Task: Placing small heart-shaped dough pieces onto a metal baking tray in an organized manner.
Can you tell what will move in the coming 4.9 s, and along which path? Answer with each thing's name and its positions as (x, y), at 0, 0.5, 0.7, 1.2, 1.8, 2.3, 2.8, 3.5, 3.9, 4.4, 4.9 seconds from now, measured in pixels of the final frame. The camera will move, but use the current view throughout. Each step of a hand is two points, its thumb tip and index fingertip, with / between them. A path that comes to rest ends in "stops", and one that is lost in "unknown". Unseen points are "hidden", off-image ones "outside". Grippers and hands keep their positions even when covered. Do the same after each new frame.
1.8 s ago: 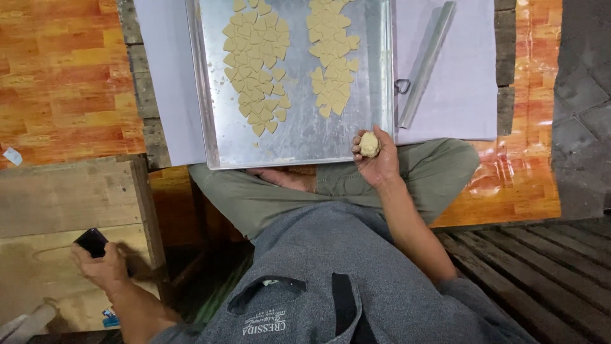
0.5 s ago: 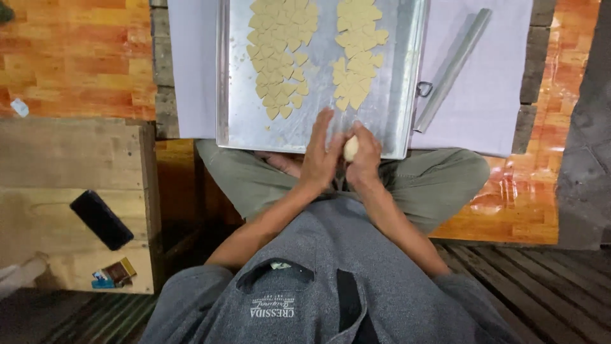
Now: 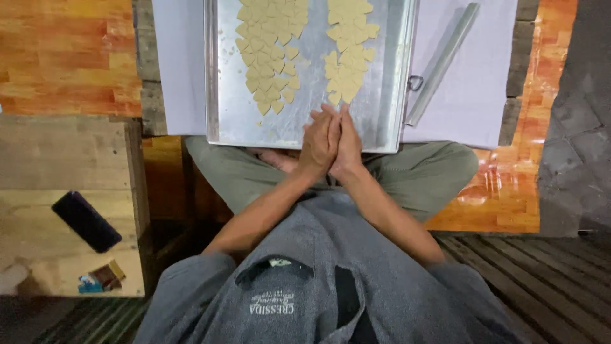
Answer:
ball of dough: (350, 146) (355, 147) (366, 138) stops
black smartphone: (86, 222) (86, 222) (86, 222) (102, 214) (101, 228) (96, 228) (94, 230) (87, 229) stops
left hand: (320, 115)/(329, 123) (179, 141)/(160, 132) (80, 189)/(47, 202) (93, 212)/(61, 213) (97, 226)/(63, 228) (97, 228)/(64, 230) (97, 232)/(63, 232) (85, 218)/(75, 230) (94, 225)/(65, 228) stops
right hand: (344, 107)/(322, 109) (361, 116)/(357, 133) (381, 110)/(369, 126) (385, 113)/(375, 126) (382, 115)/(375, 127) (380, 115)/(373, 127) stops

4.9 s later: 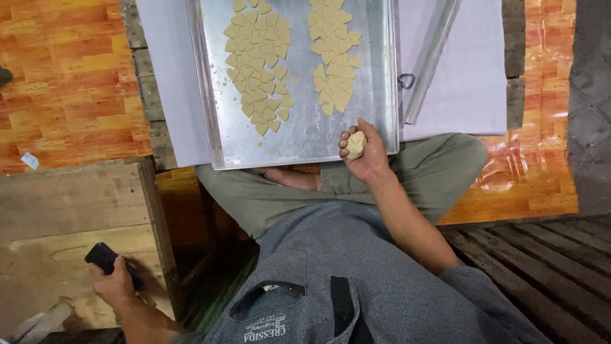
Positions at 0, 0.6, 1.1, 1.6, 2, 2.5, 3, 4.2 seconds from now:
ball of dough: (356, 144) (348, 142) (319, 137) (332, 139) (323, 141) (315, 145) hidden (237, 142)
left hand: (118, 258)/(95, 261) (153, 205)/(151, 208) (304, 125)/(314, 122) (251, 147)/(246, 145) (264, 148)/(263, 149) (297, 140)/(295, 136) (288, 129)/(303, 122) (277, 78)/(275, 68)
right hand: (361, 120)/(357, 132) (355, 118)/(342, 121) (320, 119)/(325, 101) (333, 121)/(324, 130) (320, 124)/(311, 132) (311, 125)/(308, 133) (288, 138)/(287, 113) (381, 89)/(402, 73)

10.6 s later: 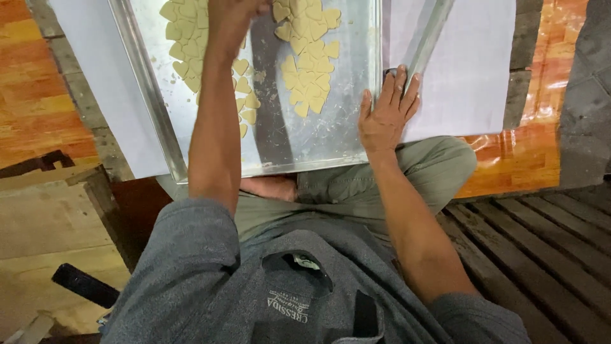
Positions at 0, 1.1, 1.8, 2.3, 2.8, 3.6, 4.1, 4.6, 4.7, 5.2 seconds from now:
heart-shaped dough piece: hidden (300, 163) (303, 162) (293, 162) (315, 171) (311, 173) (306, 173) (303, 173) (304, 174) (291, 186)
dough trimming scraps: hidden (281, 193) hidden hidden hidden (288, 197) (287, 199) (279, 202) (275, 199) (267, 212)
right hand: (364, 89)/(390, 73) (311, 156)/(310, 151) (304, 168)/(309, 157) (303, 172)/(304, 160) (319, 172)/(321, 163) (316, 174)/(319, 165) (300, 185)/(307, 168) (298, 185)/(302, 167) (299, 185)/(302, 166) (291, 191)/(293, 170)

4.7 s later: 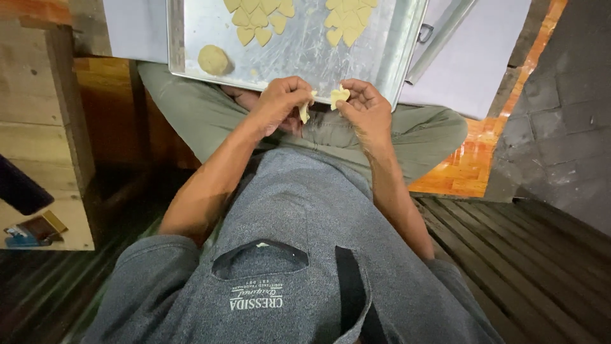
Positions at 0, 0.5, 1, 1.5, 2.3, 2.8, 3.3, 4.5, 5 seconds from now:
ball of dough: (214, 60) (214, 60) (214, 60) (214, 60) (214, 60) (214, 60) (214, 60) (232, 50) (374, 92)
heart-shaped dough piece: (339, 97) (329, 100) (323, 90) (220, 27) (221, 16) stops
left hand: (310, 98)/(310, 100) (324, 98)/(322, 97) (295, 83)/(294, 82) (263, 100)/(263, 95) (264, 92)/(270, 93) (345, 16)/(351, 24) outside (254, 55)/(237, 34) (373, 103)/(379, 66)
right hand: (336, 104)/(344, 84) (328, 105)/(336, 83) (323, 88)/(328, 80) (223, 31)/(224, 17) (318, 34)/(321, 8) (405, 46)/(442, 33) (407, 46)/(437, 32) (411, 46)/(427, 39) (415, 45)/(428, 40)

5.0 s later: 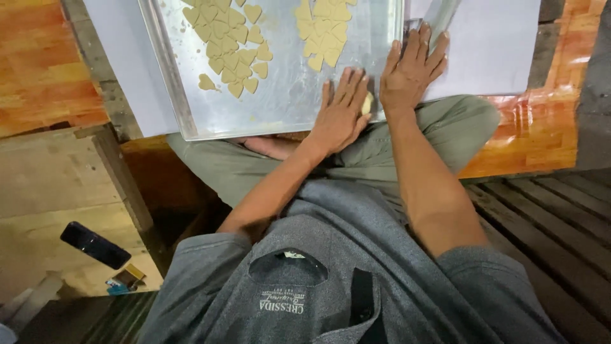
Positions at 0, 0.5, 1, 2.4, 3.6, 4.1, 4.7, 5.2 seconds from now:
heart-shaped dough piece: (315, 62) (315, 62) (314, 63) hidden hidden hidden (199, 69) (197, 61)
left hand: (366, 115)/(361, 78) (319, 81)/(314, 68) (319, 75)/(307, 59) (315, 68)/(315, 62) (316, 53)/(316, 43) (209, 55)/(207, 45) (201, 79)/(189, 79) (200, 67)/(193, 65)

